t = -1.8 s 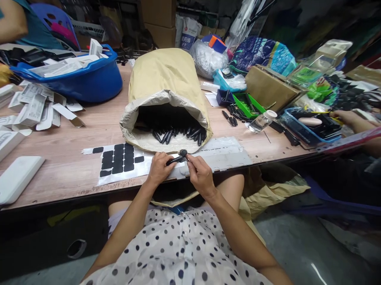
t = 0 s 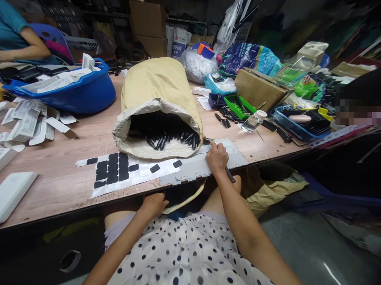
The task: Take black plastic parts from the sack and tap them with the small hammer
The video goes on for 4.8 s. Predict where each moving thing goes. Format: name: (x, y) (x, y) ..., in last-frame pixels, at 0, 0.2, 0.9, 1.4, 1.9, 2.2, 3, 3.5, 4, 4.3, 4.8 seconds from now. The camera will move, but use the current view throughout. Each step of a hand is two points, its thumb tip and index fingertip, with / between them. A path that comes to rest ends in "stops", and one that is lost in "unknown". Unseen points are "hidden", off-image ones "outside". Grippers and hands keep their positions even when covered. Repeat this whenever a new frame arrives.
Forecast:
small hammer: (217, 154) (217, 154) (217, 155) (209, 153) (179, 171) (183, 168) (220, 156) (218, 155) stops
black plastic part: hidden hidden (173, 161) (173, 165) (168, 166) (170, 166) (173, 164) (179, 173) hidden hidden hidden
right hand: (212, 150)/(211, 142) (212, 150)/(211, 142) (211, 150)/(211, 142) (206, 155)/(203, 145) (183, 172)/(174, 164) (186, 169)/(178, 162) (215, 150)/(212, 144) stops

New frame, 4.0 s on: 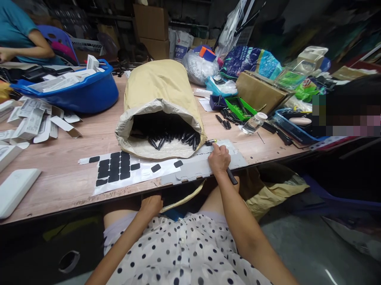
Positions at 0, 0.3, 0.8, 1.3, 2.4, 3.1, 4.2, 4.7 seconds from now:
small hammer: (218, 155) (219, 155) (216, 156) (218, 156) (188, 167) (217, 162) (215, 163) (196, 164)
black plastic part: hidden hidden (149, 141) (173, 167) (174, 166) (174, 199) hidden hidden
black plastic part: hidden hidden (161, 144) (161, 144) (161, 144) (161, 144) (164, 144) (166, 169)
left hand: (163, 196)/(161, 198) (180, 184)/(177, 190) (152, 142)/(148, 141) (173, 170)/(176, 166) (174, 170)/(177, 168) (174, 201)/(177, 199) (164, 148)/(163, 148) (167, 171)/(168, 168)
right hand: (214, 151)/(212, 144) (215, 151)/(213, 145) (213, 151)/(211, 144) (214, 150)/(212, 144) (188, 170)/(181, 162) (214, 160)/(210, 153) (211, 160)/(208, 153) (195, 166)/(191, 158)

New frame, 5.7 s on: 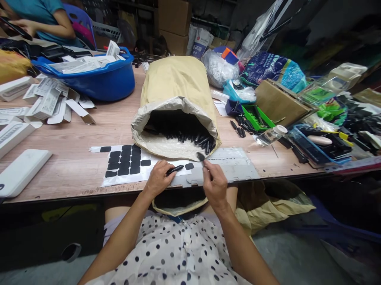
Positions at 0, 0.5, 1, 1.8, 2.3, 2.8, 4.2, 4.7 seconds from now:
small hammer: (205, 165) (232, 164) (232, 165) (232, 166) (232, 164) (193, 171) (228, 165) (228, 165)
black plastic part: (174, 169) (183, 193) hidden hidden hidden hidden hidden hidden
black plastic part: hidden hidden hidden (158, 137) (180, 166) (178, 166) (187, 177) hidden
left hand: (174, 171)/(175, 170) (179, 195)/(183, 191) unknown
right hand: (206, 168)/(201, 159) (230, 161)/(228, 155) (230, 161)/(228, 155) (228, 162)/(227, 155) (229, 161)/(228, 155) (194, 173)/(187, 164) (225, 161)/(223, 154) (225, 161)/(223, 155)

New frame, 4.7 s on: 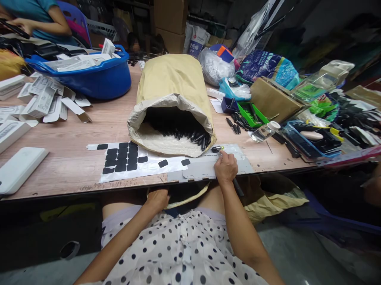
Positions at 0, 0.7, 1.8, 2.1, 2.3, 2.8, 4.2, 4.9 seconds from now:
small hammer: (224, 162) (225, 162) (223, 161) (223, 161) (224, 158) (189, 170) (224, 164) (224, 165)
black plastic part: hidden hidden (173, 153) (181, 163) (180, 164) (179, 165) (183, 173) hidden
left hand: (168, 196)/(168, 198) (167, 124)/(160, 120) (173, 154)/(170, 155) (178, 165)/(177, 164) (178, 168)/(177, 165) (179, 168)/(178, 165) (181, 175)/(180, 174) (168, 199)/(170, 199)
right hand: (221, 158)/(219, 152) (222, 158)/(219, 153) (220, 158)/(218, 152) (220, 158)/(218, 151) (221, 159)/(219, 151) (190, 174)/(183, 166) (220, 161)/(219, 155) (220, 161)/(219, 155)

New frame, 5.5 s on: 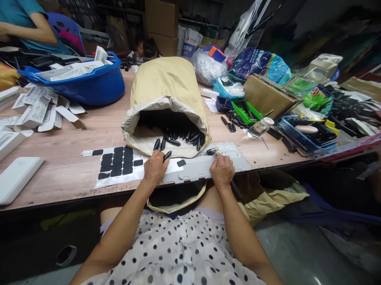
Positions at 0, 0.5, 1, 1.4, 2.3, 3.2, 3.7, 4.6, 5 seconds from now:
small hammer: (220, 163) (218, 159) (179, 175) (184, 172) (221, 162) (219, 161) (220, 160) (185, 168) (202, 159)
black plastic part: (167, 156) (170, 168) (166, 170) (167, 169) (180, 200) hidden hidden hidden hidden
black plastic part: (159, 149) (159, 149) (159, 149) (159, 149) (159, 149) (158, 150) (171, 166) stops
left hand: (168, 157)/(165, 158) (170, 170)/(170, 168) (169, 171)/(172, 169) (169, 170)/(171, 169) (176, 201)/(177, 198) (159, 153)/(155, 154) (169, 167)/(169, 165) stops
right hand: (217, 160)/(215, 154) (214, 162)/(211, 154) (181, 175)/(174, 169) (186, 173)/(180, 168) (217, 157)/(215, 152) (216, 158)/(214, 152) (218, 157)/(215, 152) (185, 171)/(178, 163) (201, 161)/(196, 153)

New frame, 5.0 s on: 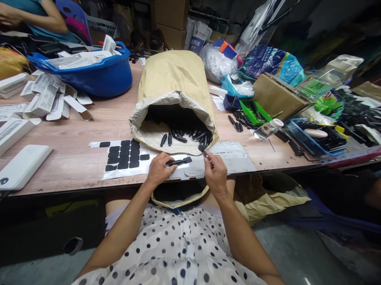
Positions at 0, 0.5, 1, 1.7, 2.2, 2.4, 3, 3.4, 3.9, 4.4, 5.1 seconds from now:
small hammer: (208, 157) (222, 158) (220, 159) (220, 159) (223, 153) (197, 162) (190, 164) (205, 158) (214, 164) stops
black plastic part: (164, 140) (164, 140) (164, 140) (163, 139) (174, 162) (173, 162) (174, 161) (173, 162) (180, 176) hidden hidden
left hand: (175, 164)/(175, 161) (177, 169)/(178, 167) (166, 191)/(169, 188) (161, 141)/(161, 139) (172, 164)/(174, 161) (172, 163)/(174, 160) (173, 164)/(175, 161) (172, 164)/(174, 161) (178, 178)/(180, 175) unknown
right hand: (207, 158)/(201, 151) (218, 154)/(216, 149) (217, 154)/(215, 149) (215, 154)/(214, 149) (220, 154)/(219, 146) (197, 163)/(192, 155) (190, 167)/(183, 158) (204, 159)/(199, 152) (209, 158)/(205, 151) stops

